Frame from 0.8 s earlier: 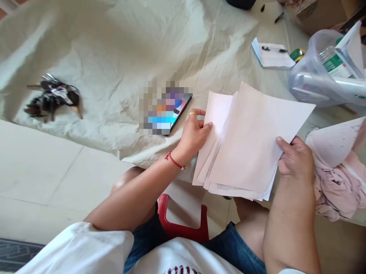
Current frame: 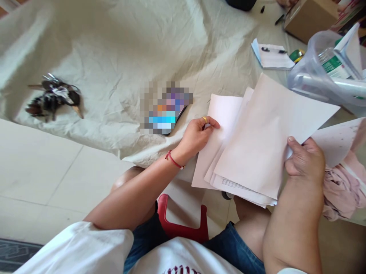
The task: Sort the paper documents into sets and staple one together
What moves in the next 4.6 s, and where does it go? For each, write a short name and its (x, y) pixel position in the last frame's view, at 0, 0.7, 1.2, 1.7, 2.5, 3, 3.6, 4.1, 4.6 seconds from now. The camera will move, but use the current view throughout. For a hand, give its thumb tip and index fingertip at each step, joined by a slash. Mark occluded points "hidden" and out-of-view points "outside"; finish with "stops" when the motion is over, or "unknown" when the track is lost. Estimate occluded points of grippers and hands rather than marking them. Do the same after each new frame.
stack of printed documents: (217, 137) (223, 135) (213, 143) (207, 147) (205, 151) (204, 152) (211, 145) (212, 142) (214, 142)
sheaf of papers with blank back: (268, 137) (291, 132) (263, 139) (253, 137) (250, 136) (251, 135) (259, 132) (262, 132) (267, 129)
left hand: (210, 131)/(218, 131) (212, 134)/(219, 132) (219, 127)/(219, 131) (219, 123)/(217, 131) (219, 127)/(216, 131) (220, 125)/(209, 130) (214, 122)/(209, 126) (210, 123)/(208, 125) (210, 124)/(206, 117)
right hand: (284, 138)/(292, 132) (289, 131)/(289, 124) (278, 136)/(282, 129) (271, 136)/(278, 133) (269, 135)/(275, 134) (269, 135)/(275, 133) (277, 136)/(284, 132) (279, 137)/(286, 131) (285, 136)/(292, 130)

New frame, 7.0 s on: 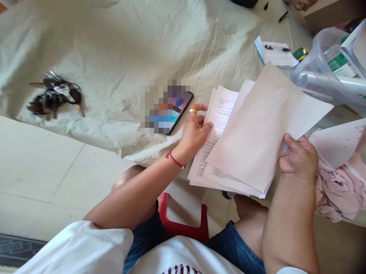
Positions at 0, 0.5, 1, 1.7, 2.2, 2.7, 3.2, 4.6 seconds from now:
stack of printed documents: (213, 139) (213, 139) (211, 138) (216, 132) (220, 133) (219, 141) (213, 134) (205, 137)
sheaf of papers with blank back: (263, 126) (262, 127) (260, 127) (271, 124) (288, 120) (289, 121) (267, 124) (250, 129)
left hand: (212, 126)/(206, 112) (211, 127)/(213, 120) (208, 125)/(212, 119) (210, 121)/(207, 113) (208, 122)/(212, 121) (210, 123)/(211, 121) (208, 128)/(212, 123) (217, 119)/(210, 124)
right hand: (282, 135)/(289, 133) (281, 135)/(288, 134) (279, 135)/(286, 132) (287, 135)/(294, 133) (303, 138)/(313, 137) (304, 140)/(315, 133) (287, 136)/(293, 132) (267, 136)/(273, 131)

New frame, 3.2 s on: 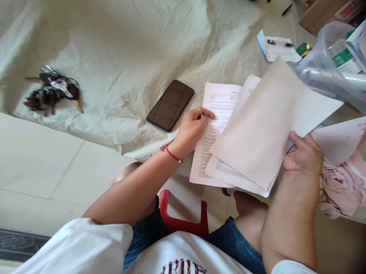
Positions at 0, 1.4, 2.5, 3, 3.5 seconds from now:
stack of printed documents: (214, 131) (206, 134) (218, 126) (241, 139) (239, 132)
sheaf of papers with blank back: (269, 122) (252, 126) (278, 118) (303, 145) (330, 174)
left hand: (209, 125)/(213, 120) (218, 116)/(211, 121) (210, 115)/(205, 118) (208, 116)/(204, 117) (205, 116)/(201, 111)
right hand: (288, 133)/(295, 129) (268, 134)/(274, 129) (288, 133)/(298, 128) unknown

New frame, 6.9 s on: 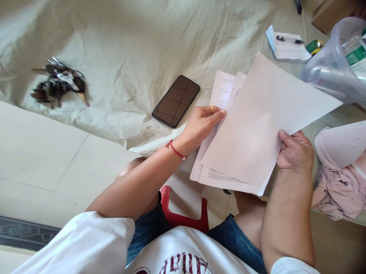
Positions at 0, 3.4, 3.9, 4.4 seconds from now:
stack of printed documents: (213, 129) (241, 137) stops
left hand: (229, 110)/(224, 123) (225, 114)/(219, 117) unknown

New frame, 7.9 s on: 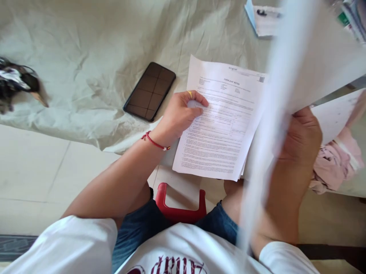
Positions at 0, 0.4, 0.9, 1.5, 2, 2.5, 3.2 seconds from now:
stack of printed documents: (220, 120) (196, 120) (200, 149) (200, 154) (208, 126) (219, 116) (194, 116)
sheaf of papers with blank back: (292, 84) (252, 106) (252, 86) (243, 94) (282, 77) (291, 87) (241, 124)
left hand: (203, 114)/(206, 109) (202, 100)/(204, 104) (200, 85)/(200, 102) (208, 97)/(201, 99) (200, 94)/(200, 97) (199, 92)/(204, 88) (205, 91)/(202, 95)
right hand: (272, 108)/(275, 96) (271, 113)/(277, 105) (268, 105)/(275, 98) (262, 105)/(267, 97) (286, 110)/(293, 103) (284, 110)/(286, 105) (264, 120)/(267, 119)

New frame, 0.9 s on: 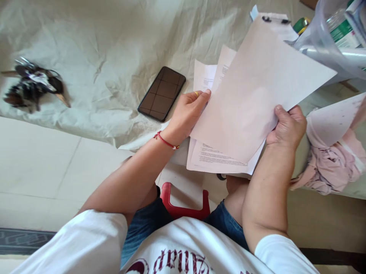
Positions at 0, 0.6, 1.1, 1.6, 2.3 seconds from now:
stack of printed documents: (209, 148) (208, 153) (216, 127) (227, 118) (204, 118)
sheaf of papers with blank back: (257, 90) (249, 97) (286, 82) (295, 91) (247, 126)
left hand: (210, 89)/(209, 105) (217, 100)/(210, 102) (209, 97)/(209, 100) (209, 95)/(213, 92) (215, 94)/(211, 98)
right hand: (273, 108)/(279, 101) (267, 108)/(271, 101) (290, 113)/(297, 106) (288, 113)/(290, 108) (269, 122)/(272, 121)

